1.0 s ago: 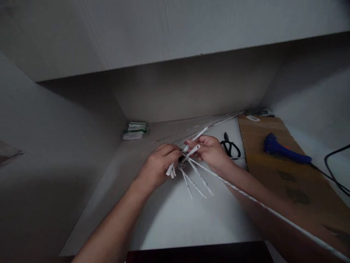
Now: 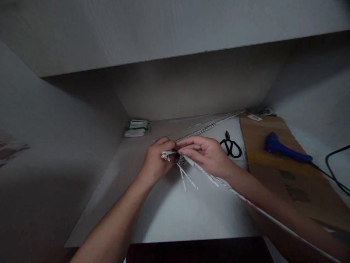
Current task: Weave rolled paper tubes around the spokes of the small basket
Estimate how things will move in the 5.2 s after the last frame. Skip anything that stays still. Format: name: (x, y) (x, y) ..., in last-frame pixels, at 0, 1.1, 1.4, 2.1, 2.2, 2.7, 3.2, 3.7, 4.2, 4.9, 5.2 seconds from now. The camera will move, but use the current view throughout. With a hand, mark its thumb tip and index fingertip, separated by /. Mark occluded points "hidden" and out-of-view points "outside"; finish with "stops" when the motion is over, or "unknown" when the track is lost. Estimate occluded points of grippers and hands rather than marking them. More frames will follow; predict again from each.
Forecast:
small woven paper basket with spokes and weaving strands: (180, 159) (182, 163) (183, 165) (185, 168) (186, 168) (188, 169) (186, 167) (184, 168) (185, 171) (180, 173) (183, 172)
right hand: (183, 150)/(178, 146) (187, 150)/(181, 148) (187, 151)/(180, 151) (187, 147)/(184, 149) (187, 145)/(185, 147) (186, 145)/(189, 150) unknown

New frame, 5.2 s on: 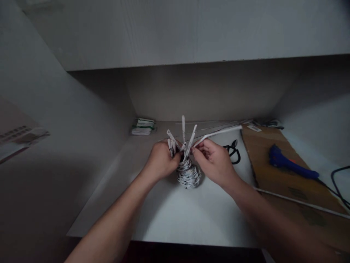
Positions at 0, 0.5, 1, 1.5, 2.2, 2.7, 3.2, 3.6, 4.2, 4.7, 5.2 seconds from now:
small woven paper basket with spokes and weaving strands: (189, 175) (190, 176) (190, 175) (193, 177) (191, 177) (193, 179) (194, 179) (193, 178) (186, 165) (187, 164) (189, 162)
left hand: (178, 153)/(183, 152) (181, 156)/(185, 156) (181, 156)/(185, 156) (185, 157)/(189, 156) (183, 158)/(192, 159) (188, 160)/(194, 163) (190, 161)/(190, 152) (186, 154)/(187, 156) (174, 142)/(173, 145) (180, 144)/(181, 144) (184, 157)/(184, 146)
right hand: (193, 150)/(192, 150) (190, 155)/(189, 152) (193, 153)/(193, 147) (192, 144)/(192, 145) stops

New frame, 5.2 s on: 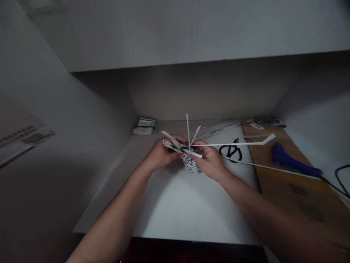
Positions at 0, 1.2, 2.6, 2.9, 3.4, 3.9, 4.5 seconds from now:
small woven paper basket with spokes and weaving strands: (191, 161) (196, 165) (199, 166) (200, 167) (200, 167) (200, 167) (196, 143)
left hand: (185, 156)/(186, 145) (191, 167)/(187, 160) (193, 161)/(187, 155) (193, 162)/(187, 154) (193, 163)/(189, 153) (195, 163)/(191, 154) (192, 162)/(199, 154)
right hand: (187, 153)/(188, 147) (191, 160)/(189, 151) (194, 155)/(195, 154) (192, 153)/(195, 154) (194, 153)/(195, 153) (194, 154)/(197, 154) (203, 148)/(202, 146)

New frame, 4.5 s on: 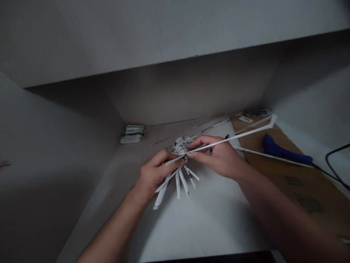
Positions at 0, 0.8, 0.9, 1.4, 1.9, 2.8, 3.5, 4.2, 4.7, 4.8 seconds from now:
small woven paper basket with spokes and weaving strands: (182, 149) (178, 145) (179, 147) (181, 149) (176, 151) (182, 155) (180, 157) stops
left hand: (180, 171)/(186, 162) (179, 169)/(185, 162) (181, 170)/(187, 164) (181, 170)/(189, 164) (178, 164)/(183, 158) (180, 162)/(184, 161) (177, 160)/(183, 158) (181, 163)/(186, 159) (177, 160)/(181, 158) (177, 160)/(182, 158)
right hand: (190, 154)/(189, 150) (195, 146)/(189, 137) (194, 147)/(186, 137) (195, 152)/(184, 151) (201, 157)/(186, 154) (193, 154)/(190, 157) (186, 159)/(178, 157) (183, 159)/(179, 158) (187, 152)/(186, 149) (187, 150)/(189, 145)

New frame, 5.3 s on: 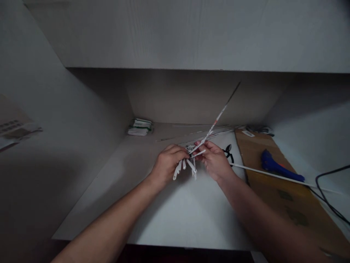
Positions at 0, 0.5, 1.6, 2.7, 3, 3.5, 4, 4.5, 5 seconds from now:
small woven paper basket with spokes and weaving strands: (191, 155) (190, 156) (189, 159) (187, 161) (191, 162) (195, 167) (193, 168) (191, 170) (189, 172)
left hand: (188, 160)/(192, 160) (188, 159)/(192, 159) (181, 154)/(181, 140) (190, 156)/(188, 160) (190, 155)/(189, 160) (191, 156)/(190, 159) (191, 159)/(194, 158) (190, 158)/(192, 161) (191, 172)/(194, 160)
right hand: (196, 143)/(198, 146) (192, 151)/(192, 149) (195, 155)/(187, 152) (191, 149)/(189, 152) (194, 146)/(193, 153) (197, 146)/(196, 153) (197, 148)/(195, 154) stops

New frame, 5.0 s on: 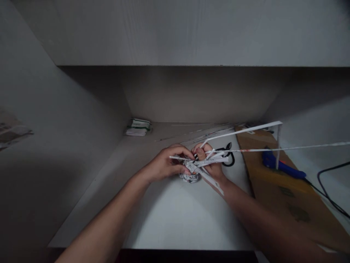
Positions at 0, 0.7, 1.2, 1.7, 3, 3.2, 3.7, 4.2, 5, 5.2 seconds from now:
small woven paper basket with spokes and weaving strands: (190, 172) (191, 171) (192, 170) (190, 169) (184, 157) (185, 158) (186, 161) (187, 160) (187, 163) (188, 167)
left hand: (192, 171)/(194, 160) (195, 176)/(194, 162) (195, 173)/(192, 160) (193, 172)/(189, 161) (186, 162)/(190, 152) (187, 164)/(191, 155) (189, 165)/(190, 160) (190, 162)/(187, 157) (191, 165)/(189, 156) (192, 166)/(190, 157)

